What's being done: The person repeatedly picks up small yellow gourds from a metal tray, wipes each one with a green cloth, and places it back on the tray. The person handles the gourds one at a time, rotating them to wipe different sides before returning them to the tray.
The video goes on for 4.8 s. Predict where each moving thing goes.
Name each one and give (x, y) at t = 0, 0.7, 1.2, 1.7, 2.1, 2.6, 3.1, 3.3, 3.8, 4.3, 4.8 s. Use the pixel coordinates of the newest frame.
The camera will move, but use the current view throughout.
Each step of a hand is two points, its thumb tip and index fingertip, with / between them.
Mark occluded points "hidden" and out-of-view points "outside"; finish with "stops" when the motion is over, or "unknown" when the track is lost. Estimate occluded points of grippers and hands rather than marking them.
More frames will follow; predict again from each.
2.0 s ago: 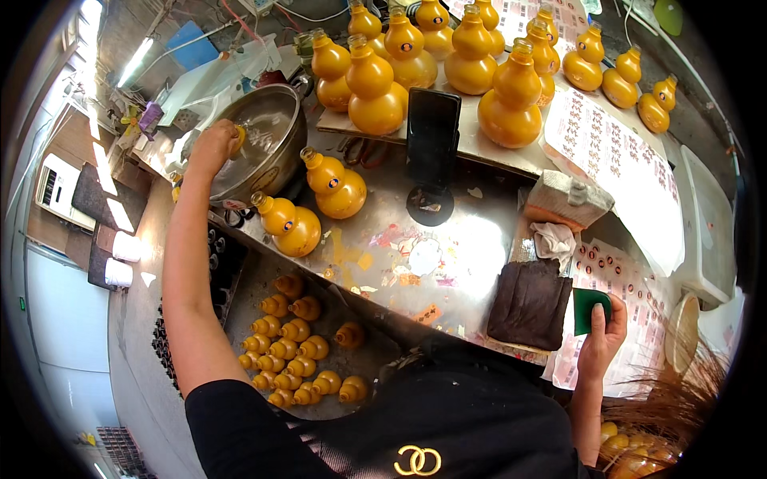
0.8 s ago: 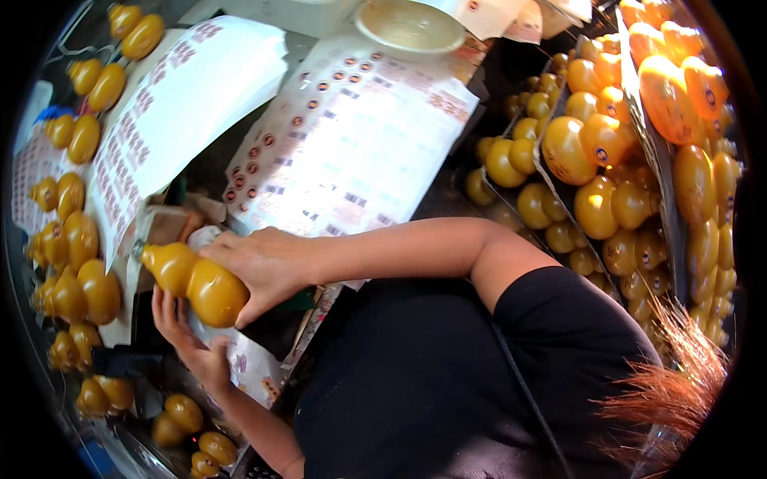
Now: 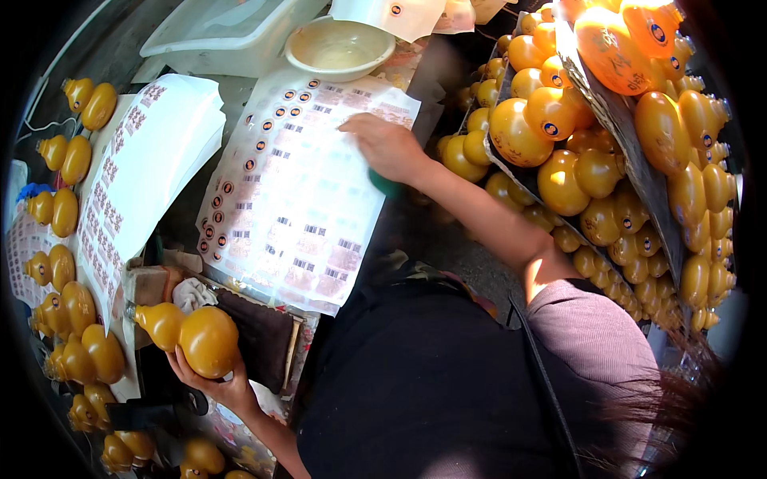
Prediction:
yellow gourd-shaped bottle: (193, 335) (192, 330) (198, 324) (185, 349) (187, 348) (184, 323) (198, 328) stops
green squeegee card: (383, 183) (388, 199) (373, 204) (274, 315) (280, 310) (237, 305) (247, 301) (279, 308) (277, 306) (279, 313) (280, 317)
clear barcode decal: (389, 116) (368, 156) (322, 157) (193, 364) (205, 358) (200, 383) (205, 357) stops
left hand: (228, 350)/(176, 348) (228, 345)/(175, 344) (245, 342)/(181, 349) (215, 383)/(182, 366) (223, 368)/(191, 364) (243, 341)/(187, 342) (199, 358)/(186, 335) (206, 353)/(187, 334) (207, 356)/(188, 337) (211, 353)/(188, 337) (215, 354)/(187, 337)
right hand: (364, 141)/(345, 127) (364, 159)/(370, 161) (329, 168)/(321, 163) (224, 339)/(222, 342) (228, 336)/(229, 328) (218, 361)/(221, 350) (179, 336)/(179, 284) (216, 339)/(206, 285) (212, 331)/(202, 287) (216, 345)/(207, 292) (220, 341)/(202, 291)

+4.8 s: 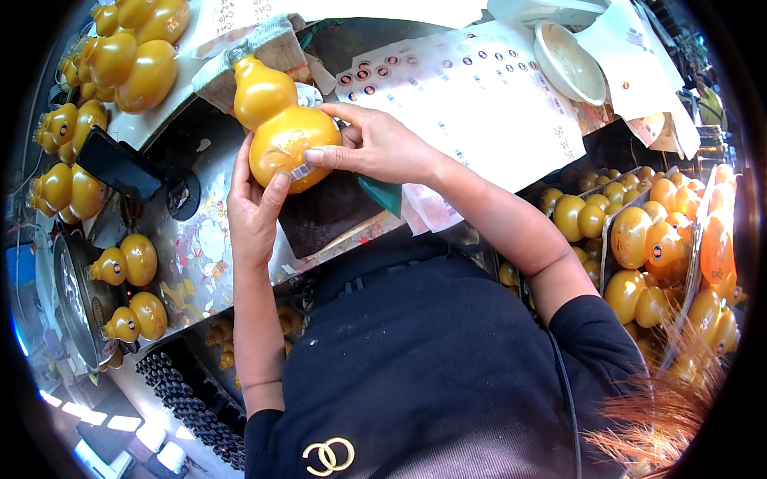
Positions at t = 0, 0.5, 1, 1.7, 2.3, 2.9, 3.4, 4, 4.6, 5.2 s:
green squeegee card: (382, 194) (384, 194) (384, 195) (378, 183) (381, 180) (329, 169) (341, 185) (353, 155) (364, 181) (366, 190)
right hand: (310, 162)/(319, 109) (313, 163)/(321, 116) (312, 169)/(321, 115) (304, 163)/(315, 110) (310, 150)/(322, 111) (327, 187)/(331, 156) (351, 195)/(341, 169) (357, 148)/(353, 151) (297, 138)/(323, 113) (307, 138)/(323, 117)

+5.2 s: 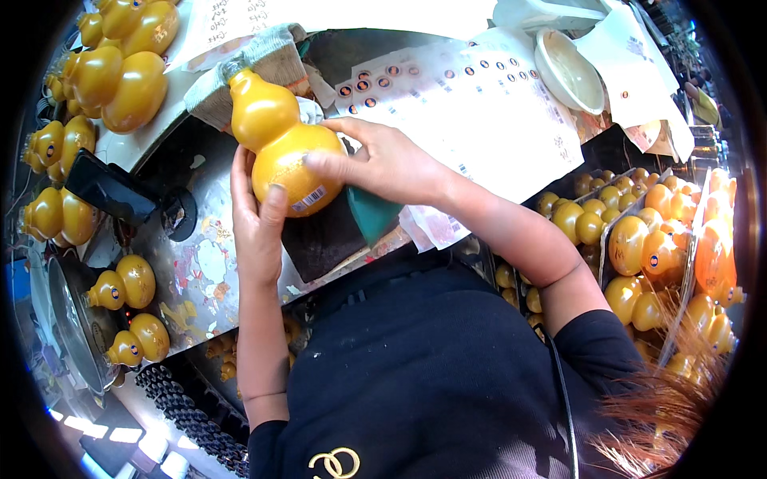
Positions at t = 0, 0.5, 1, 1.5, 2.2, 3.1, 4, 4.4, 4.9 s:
green squeegee card: (373, 212) (371, 200) (367, 198) (340, 166) (300, 255) (326, 133) (301, 230) (264, 246) (313, 210)
left hand: (270, 178)/(251, 142) (263, 159)/(255, 134) (277, 153)/(258, 131) (265, 151)/(266, 129) (246, 150)/(270, 133) (275, 175)/(259, 139) (256, 168)/(267, 138) (244, 168)/(270, 141) (238, 175)/(257, 148)
right hand: (312, 162)/(324, 133) (302, 157)/(317, 142) (300, 150)/(317, 143) (336, 176)/(348, 145) (324, 251)/(303, 250) (315, 132)/(319, 105) (341, 250)/(320, 247) (296, 266)/(283, 257) (340, 240)/(344, 251)

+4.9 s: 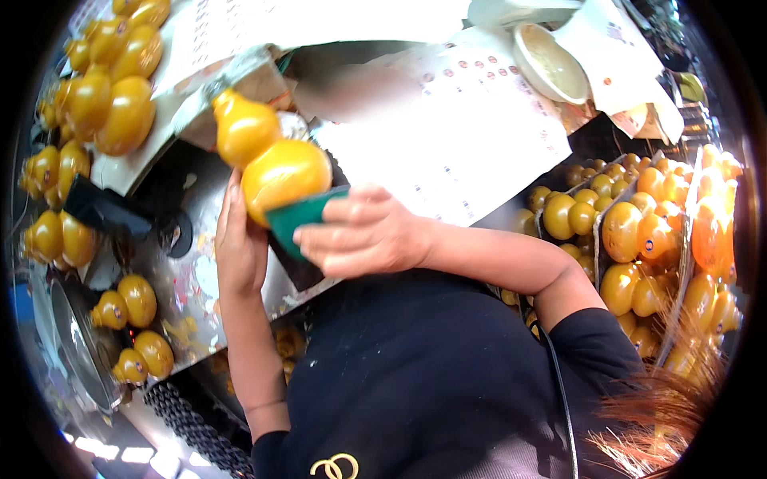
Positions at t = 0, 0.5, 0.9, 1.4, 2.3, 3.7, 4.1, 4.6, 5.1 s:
green squeegee card: (300, 220) (430, 132) (446, 29) outside (441, 118) (383, 214) (381, 214) (374, 192) (324, 210)
clear barcode decal: (288, 204) (283, 210) (281, 218) (294, 220) hidden hidden hidden hidden hidden
clear calligraphy decal: hidden outside outside outside (310, 72) (282, 185) stops
left hand: (228, 190)/(245, 163) (308, 220)/(224, 167) (301, 214)/(225, 177) (307, 212)/(223, 179) (302, 213)/(242, 172) (269, 205)/(243, 165) (278, 208)/(245, 166) (262, 208)/(243, 165) (267, 204)/(252, 159)
right hand: (328, 247)/(331, 258) (414, 83)/(402, 107) outside outside (342, 76)/(337, 84) (308, 189)/(311, 141) (310, 191)/(312, 148) (340, 147)/(329, 142) (327, 215)/(334, 189)

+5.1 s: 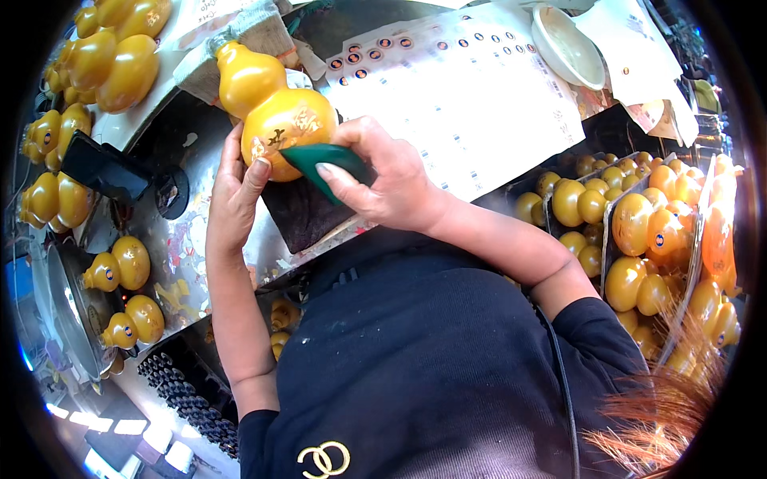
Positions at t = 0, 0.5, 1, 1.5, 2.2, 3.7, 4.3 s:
green squeegee card: (324, 166) (366, 145) (294, 182) (381, 150) (375, 152) (374, 151) (372, 145)
clear calligraphy decal: (283, 135) (283, 135) (288, 127) (285, 134) (289, 147) stops
left hand: (264, 157)/(253, 117) (251, 152)/(253, 119) (245, 136)/(262, 111) (250, 150)/(235, 112) (250, 144)/(251, 117) (269, 122)/(254, 98) (243, 135)/(257, 113)
right hand: (327, 172)/(336, 144) (369, 130)/(381, 120) (307, 214)/(298, 215) (337, 110)/(343, 103) (308, 113)/(312, 107) (303, 106)/(309, 109) (283, 118)/(305, 110)

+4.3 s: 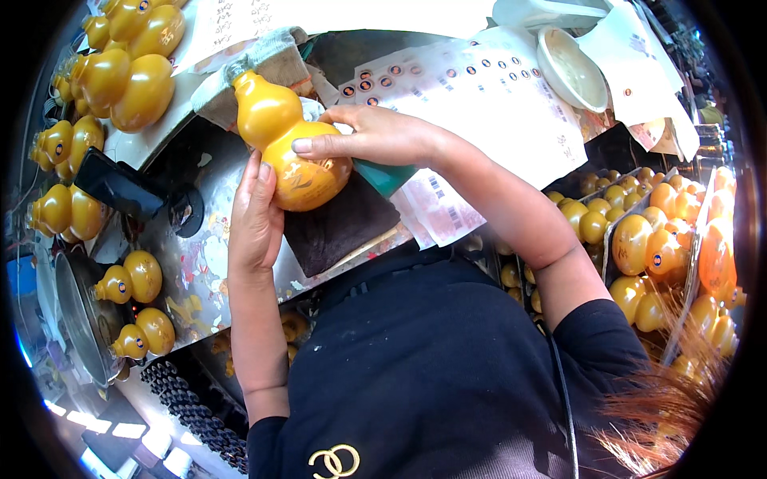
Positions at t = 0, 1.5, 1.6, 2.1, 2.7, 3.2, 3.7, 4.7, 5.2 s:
yellow gourd-shaped bottle: (291, 145) (290, 145) (288, 142) (294, 144) (298, 139) (306, 135) (300, 141) (278, 150) (281, 153)
green squeegee card: (383, 176) (371, 155) (345, 171) (370, 145) (338, 184) (279, 247) (263, 103) (453, 119) (434, 100)
clear calligraphy decal: (308, 177) (299, 168) (294, 168) (307, 164) (309, 162) (318, 160) (316, 159) (300, 169) (306, 171)
left hand: (260, 164)/(272, 140) (236, 190)/(236, 151) (252, 186)/(243, 144) (256, 169)/(270, 142) (257, 132)/(282, 122) (267, 130)/(281, 125) (238, 151)/(261, 129) (217, 196)/(228, 163) (207, 200)/(220, 169)
right hand: (301, 152)/(319, 138) (367, 133)/(353, 129) (340, 168)/(342, 140) (360, 135)/(371, 112) (341, 185)/(327, 165) (301, 236)/(285, 221) (268, 114)/(269, 80) (460, 80)/(451, 98) (418, 70)/(407, 62)

